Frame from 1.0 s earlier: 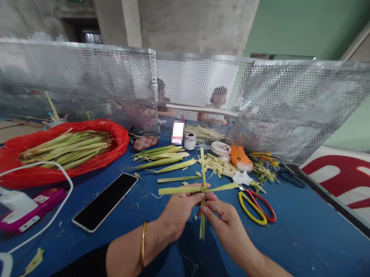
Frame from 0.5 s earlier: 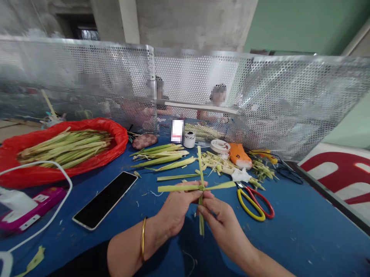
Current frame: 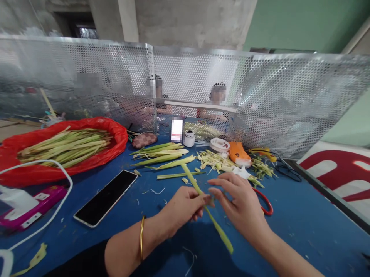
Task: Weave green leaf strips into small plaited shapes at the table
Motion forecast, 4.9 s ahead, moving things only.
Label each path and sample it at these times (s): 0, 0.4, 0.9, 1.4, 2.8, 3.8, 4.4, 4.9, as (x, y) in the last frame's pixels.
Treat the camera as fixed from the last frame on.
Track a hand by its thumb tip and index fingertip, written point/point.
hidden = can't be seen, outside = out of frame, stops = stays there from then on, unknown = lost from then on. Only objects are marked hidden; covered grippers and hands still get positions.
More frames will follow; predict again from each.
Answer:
four-armed green leaf plait: (205, 200) (209, 209) (205, 202) (202, 191) (198, 191) (205, 208) (200, 189) (199, 191)
left hand: (213, 197)/(209, 212) (219, 220)/(209, 235) (212, 190)/(214, 207) (209, 191)/(203, 198) (203, 184)/(206, 194) (211, 205)/(210, 218) (202, 193)/(209, 188) (206, 188)/(206, 186)
right hand: (212, 188)/(208, 187) (207, 195)/(214, 206) (216, 187)/(214, 192) (204, 202)/(213, 219) (212, 183)/(211, 191) (208, 197)/(209, 205) (205, 200)/(199, 196) (199, 219)/(190, 213)

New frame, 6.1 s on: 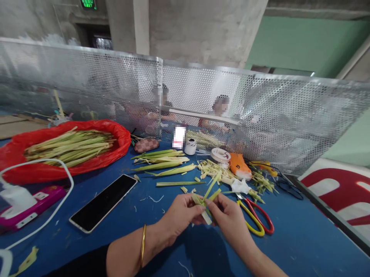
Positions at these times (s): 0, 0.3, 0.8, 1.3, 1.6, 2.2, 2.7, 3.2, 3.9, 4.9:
four-armed green leaf plait: (205, 203) (202, 204) (200, 202) (208, 204) (206, 206) (204, 199) (206, 204) (207, 204) (209, 217) (212, 222)
left hand: (209, 208)/(209, 207) (205, 205)/(207, 205) (204, 203)/(202, 199) (211, 212)/(212, 208) (210, 209)/(208, 205) (205, 199)/(204, 197) (208, 203)/(209, 204) (204, 203)/(207, 201) (205, 221)/(210, 230) (220, 227)/(212, 238)
right hand: (206, 198)/(213, 212) (204, 198)/(210, 209) (207, 210)/(198, 215) (212, 199)/(217, 209) (209, 200)/(214, 210) (242, 195)/(217, 201) (213, 196)/(213, 206) (215, 203)/(220, 217) (213, 203)/(216, 211) (209, 197)/(208, 204)

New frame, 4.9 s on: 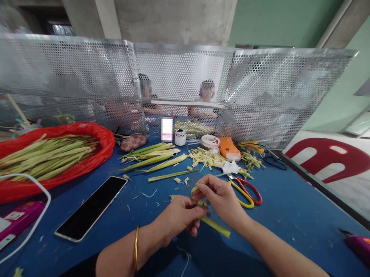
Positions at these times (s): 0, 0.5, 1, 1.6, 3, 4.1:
four-armed green leaf plait: (203, 208) (197, 202) (182, 180) (188, 183) (190, 185) (201, 217)
left hand: (211, 210)/(205, 222) (205, 201)/(206, 207) (189, 178)/(190, 185) (199, 188)/(197, 195) (195, 189)/(193, 190) (210, 215)/(209, 229)
right hand: (197, 184)/(198, 192) (200, 181)/(201, 190) (193, 190)/(194, 193) (190, 199)/(197, 213) (196, 193)/(201, 207) (196, 193)/(205, 201)

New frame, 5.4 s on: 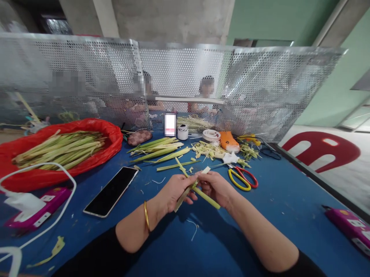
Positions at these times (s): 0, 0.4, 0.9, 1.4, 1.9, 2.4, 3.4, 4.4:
four-armed green leaf plait: (194, 186) (198, 194) (203, 194) (193, 174) (194, 176) (193, 179) (191, 177) (197, 192)
left hand: (201, 175)/(201, 186) (207, 187)/(205, 196) (209, 190)/(207, 198) (199, 177)/(200, 174) (200, 179)/(199, 177) (197, 181)/(195, 175) (196, 180)/(196, 177) (201, 189)/(202, 190)
right hand: (196, 174)/(199, 180) (199, 175)/(203, 183) (202, 174)/(203, 181) (192, 186)/(191, 190) (191, 189)/(196, 195) (190, 192)/(201, 198) (199, 183)/(199, 189) (205, 177)/(203, 181)

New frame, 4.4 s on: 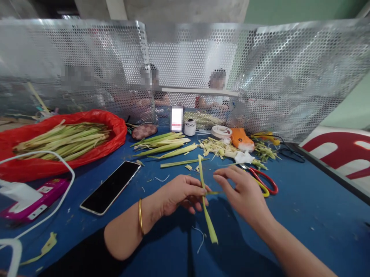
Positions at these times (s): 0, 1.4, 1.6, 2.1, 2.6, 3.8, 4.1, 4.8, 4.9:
four-armed green leaf plait: (205, 195) (211, 196) (206, 192) (206, 199) (202, 175) (194, 167) (203, 176) stops
left hand: (210, 192)/(211, 193) (219, 190)/(215, 202) (213, 180)/(213, 196) (220, 202)/(217, 210) (204, 176)/(209, 172) (198, 172)/(197, 169) (205, 177)/(208, 176) (200, 172)/(206, 177) (200, 170)/(210, 178)
right hand: (215, 178)/(213, 183) (213, 176)/(211, 186) (213, 179)/(210, 182) (213, 179)/(211, 175) (199, 189)/(198, 195) (210, 179)/(208, 178) (205, 181)/(199, 187) (210, 187)/(202, 191) (211, 188)/(201, 188)

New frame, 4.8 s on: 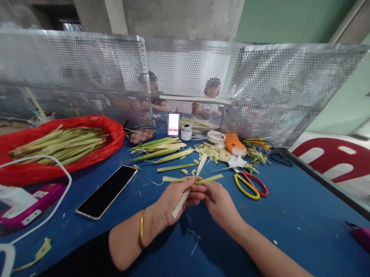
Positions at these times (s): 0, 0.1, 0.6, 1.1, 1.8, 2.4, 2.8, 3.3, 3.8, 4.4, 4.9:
four-armed green leaf plait: (195, 181) (197, 179) (194, 182) (193, 174) (194, 180) (200, 173) (196, 178) (194, 177) (199, 195) (204, 200) (205, 202)
left hand: (195, 176)/(201, 180) (194, 173)/(204, 181) (197, 184)/(201, 184) (195, 175)/(200, 173) (200, 182)/(199, 179) (181, 198)/(200, 172) (189, 189)/(198, 175) (199, 176)/(201, 176) (206, 191)/(206, 192) (211, 198)/(210, 205) (213, 200)/(210, 208)
right hand: (204, 190)/(196, 194) (205, 190)/(196, 191) (205, 194)/(200, 202) (208, 181)/(205, 191) (198, 194)/(202, 208) (209, 181)/(210, 192) (206, 183)/(210, 196) (201, 189)/(207, 202) (207, 178)/(210, 190) (206, 179)/(208, 187) (208, 177)/(210, 184)

